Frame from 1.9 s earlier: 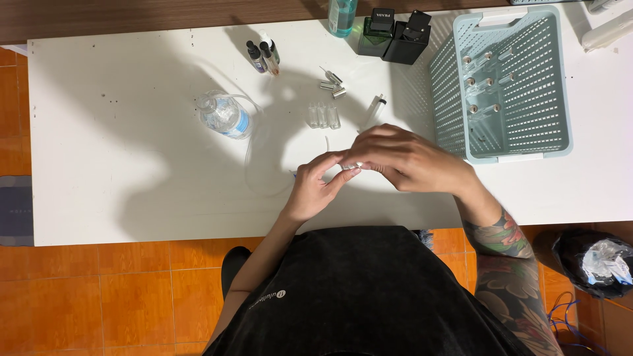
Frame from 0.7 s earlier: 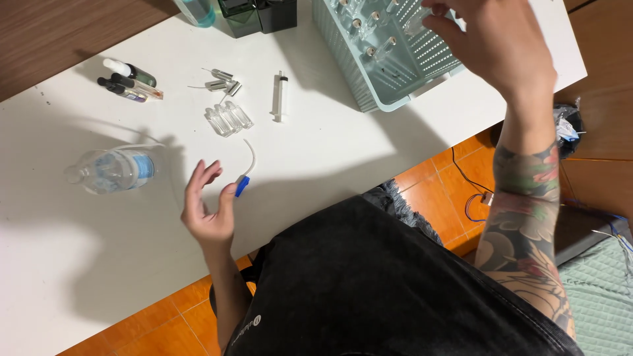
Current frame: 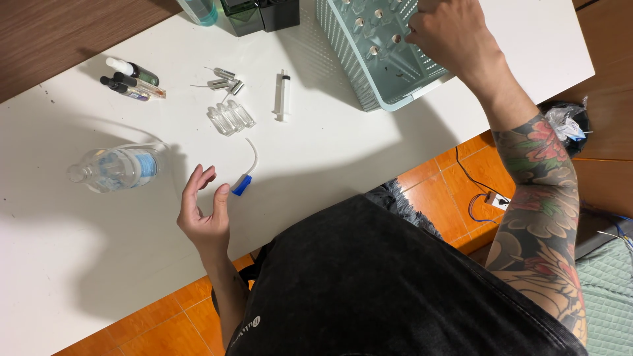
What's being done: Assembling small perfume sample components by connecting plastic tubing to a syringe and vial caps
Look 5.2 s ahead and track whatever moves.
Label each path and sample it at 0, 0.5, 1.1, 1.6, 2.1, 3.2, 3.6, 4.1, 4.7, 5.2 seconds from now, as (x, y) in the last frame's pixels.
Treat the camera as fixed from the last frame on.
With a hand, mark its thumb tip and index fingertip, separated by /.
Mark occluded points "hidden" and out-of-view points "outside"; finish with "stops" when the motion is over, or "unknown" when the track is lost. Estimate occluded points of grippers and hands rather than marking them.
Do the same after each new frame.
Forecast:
clear plastic syringe: (284, 96) (284, 96) (284, 96) (286, 99) (283, 133) (282, 156) (281, 159) (281, 163) (286, 170) (290, 179)
clear tubing with blue clamp: (241, 185) (241, 185) (245, 151) (216, 194) (187, 218) (200, 219) (204, 217) (208, 222) (204, 226) (212, 231)
left hand: (224, 184)/(201, 168) (231, 180)/(210, 164) (265, 156)/(251, 156) (244, 175)/(237, 164) (230, 173)/(232, 167) (247, 174)/(247, 167) (248, 174)/(250, 169) (251, 176)/(253, 171) (259, 183)/(259, 178) (267, 189)/(269, 186)
right hand: (410, 39)/(426, 32) (409, 37)/(429, 33) (366, 75)/(371, 65) (281, 101)/(286, 74) (269, 141)/(258, 128) (272, 162)/(266, 153) (272, 162)/(269, 157) (271, 167)/(268, 162) (280, 174)/(276, 168) (284, 182)/(278, 180)

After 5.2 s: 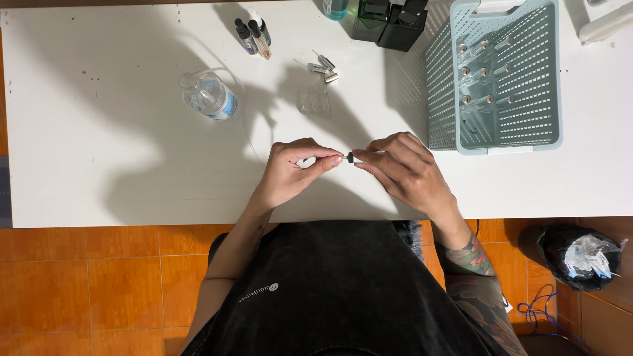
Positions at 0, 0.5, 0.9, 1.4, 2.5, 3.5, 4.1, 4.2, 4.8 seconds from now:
clear plastic syringe: (363, 160) (390, 154) (394, 152) (396, 152) (399, 148) (365, 153) (345, 161) (342, 160) (316, 163)
clear tubing with blue clamp: (306, 160) (313, 149) (311, 152) (314, 149) (316, 145) (297, 137) (278, 155) (276, 152) (275, 146)
left hand: (339, 160)/(342, 158) (321, 154)/(328, 145) (324, 156)/(324, 148) (313, 156)/(324, 138) (303, 151)/(309, 127) (331, 170)/(328, 164) (328, 156)/(337, 150) (324, 154)/(335, 144) (283, 148)/(311, 151)
right hand: (359, 160)/(355, 155) (382, 155)/(382, 144) (384, 154)/(385, 145) (386, 154)/(387, 145) (387, 153)/(391, 141) (362, 155)/(356, 140) (362, 173)/(367, 159) (358, 175)/(364, 168) (326, 181)/(336, 184)

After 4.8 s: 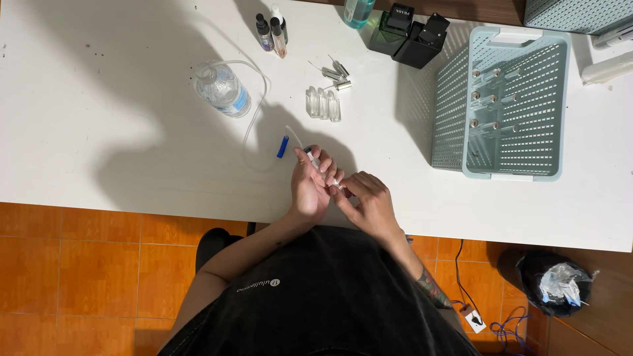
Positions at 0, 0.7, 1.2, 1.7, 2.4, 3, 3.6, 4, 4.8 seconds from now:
clear tubing with blue clamp: (283, 146) (281, 139) (280, 137) (278, 136) (278, 135) (276, 133) (281, 140) (269, 149) (271, 150)
left hand: (291, 150)/(318, 156) (288, 138)/(314, 145) (286, 134)/(312, 142) (284, 132)/(309, 139) (283, 130)/(308, 137) (282, 128)/(308, 134) (297, 145)/(327, 150) (290, 160)/(321, 170) (293, 159)/(322, 170)
right hand: (330, 188)/(339, 191) (334, 187)/(338, 189) (335, 188)/(340, 190) (335, 190)/(340, 192) (337, 192)/(341, 195) (338, 195)/(342, 193) (331, 196)/(322, 179) (340, 192)/(326, 193) (340, 189)/(330, 195)

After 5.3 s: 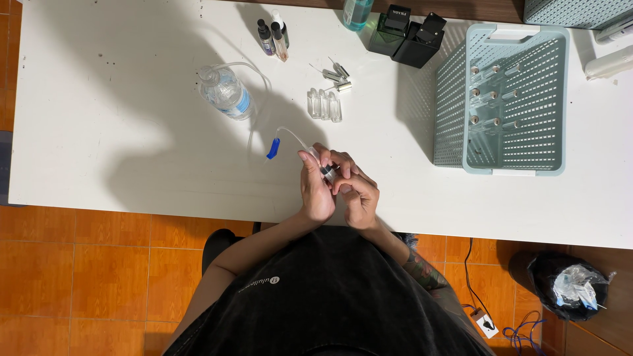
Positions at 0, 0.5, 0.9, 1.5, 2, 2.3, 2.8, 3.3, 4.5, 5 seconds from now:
clear plastic syringe: (328, 173) (330, 171) (324, 166) (312, 150) (313, 155) (314, 156) (312, 159) (312, 159) (331, 158) (334, 160)
clear tubing with blue clamp: (273, 148) (274, 147) (268, 139) (262, 127) (264, 132) (262, 132) (259, 134) (261, 132) (283, 135) (284, 136)
left hand: (297, 156)/(327, 167) (299, 155)/(328, 166) (287, 143)/(317, 153) (278, 131)/(311, 127) (284, 124)/(309, 133) (283, 125)/(309, 134) (277, 125)/(302, 134) (274, 124)/(302, 132) (303, 139)/(331, 145) (306, 140)/(334, 146)
right hand: (343, 186)/(333, 192) (343, 187)/(334, 192) (345, 184)/(341, 159) (332, 182)/(329, 187) (331, 185)/(332, 192) (330, 187)/(333, 197) (331, 190)/(336, 203) (334, 191)/(336, 202) (354, 180)/(333, 179) (355, 178)/(335, 182)

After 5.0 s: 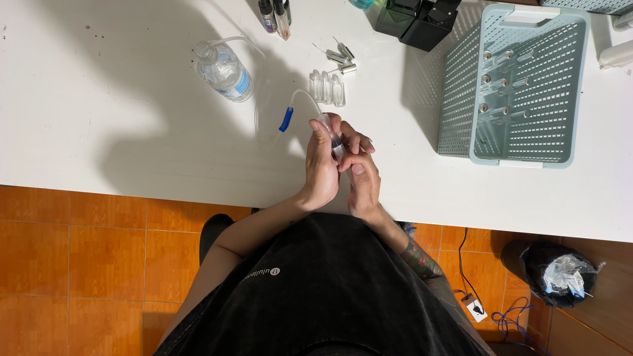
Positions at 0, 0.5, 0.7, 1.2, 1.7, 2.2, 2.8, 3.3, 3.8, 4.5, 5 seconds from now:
clear plastic syringe: (337, 146) (338, 144) (338, 145) (338, 146) (335, 144) (328, 141) (327, 144) (331, 145) (387, 136) (422, 112) (425, 118)
clear tubing with blue clamp: (286, 120) (288, 118) (289, 118) (291, 119) (291, 121) (280, 118) (284, 120) (284, 119) (305, 135) (318, 134) (327, 146)
left hand: (309, 124)/(338, 131) (309, 124)/(339, 132) (310, 126)/(340, 132) (310, 127)/(340, 133) (309, 128)/(339, 134) (295, 122)/(324, 124) (295, 119)/(323, 120) (294, 117)/(325, 117) (352, 134)/(365, 120) (366, 141)/(370, 135) (370, 151)/(376, 157)
right hand: (358, 165)/(338, 169) (358, 164)/(340, 170) (358, 163)/(340, 169) (359, 164)/(341, 172) (356, 166)/(342, 168) (347, 170)/(344, 183) (345, 175)/(347, 190) (354, 176)/(354, 190) (385, 143)/(384, 125) (421, 119)/(423, 91) (426, 132)/(431, 104)

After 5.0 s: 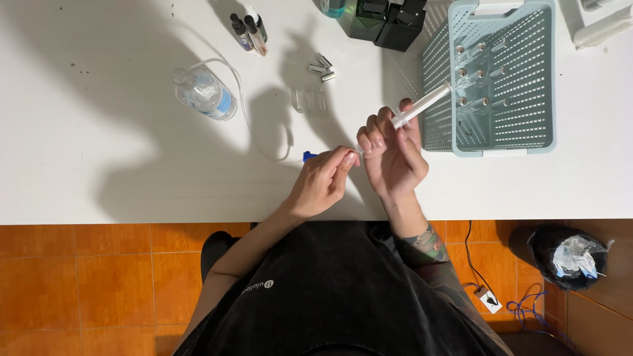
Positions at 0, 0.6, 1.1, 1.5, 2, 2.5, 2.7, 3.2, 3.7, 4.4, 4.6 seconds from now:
clear plastic syringe: (400, 120) (445, 125) (367, 139) (339, 154) (357, 146) (345, 143) (346, 142) (345, 145) (361, 140) (364, 155) (361, 153)
clear tubing with blue clamp: (309, 156) (292, 144) (289, 145) (305, 155) (332, 143) (320, 135) (318, 137) (319, 141) (333, 131) (336, 142) (333, 143)
left hand: (350, 157)/(357, 162) (314, 145)/(326, 154) (300, 143)/(316, 136) (285, 123)/(295, 123) (331, 135)/(336, 120) (310, 122)/(320, 119) (313, 126)/(321, 120) (315, 127)/(322, 119) (318, 141)/(326, 121) (321, 152)/(326, 144) (317, 155)/(325, 152)
right hand: (402, 133)/(404, 105) (431, 131)/(450, 104) (342, 152)/(349, 130) (318, 168)/(319, 149) (334, 153)/(333, 143) (322, 150)/(325, 136) (319, 151)/(325, 139) (315, 156)/(319, 140) (323, 146)/(331, 133) (334, 133)/(337, 148) (334, 132)/(331, 146)

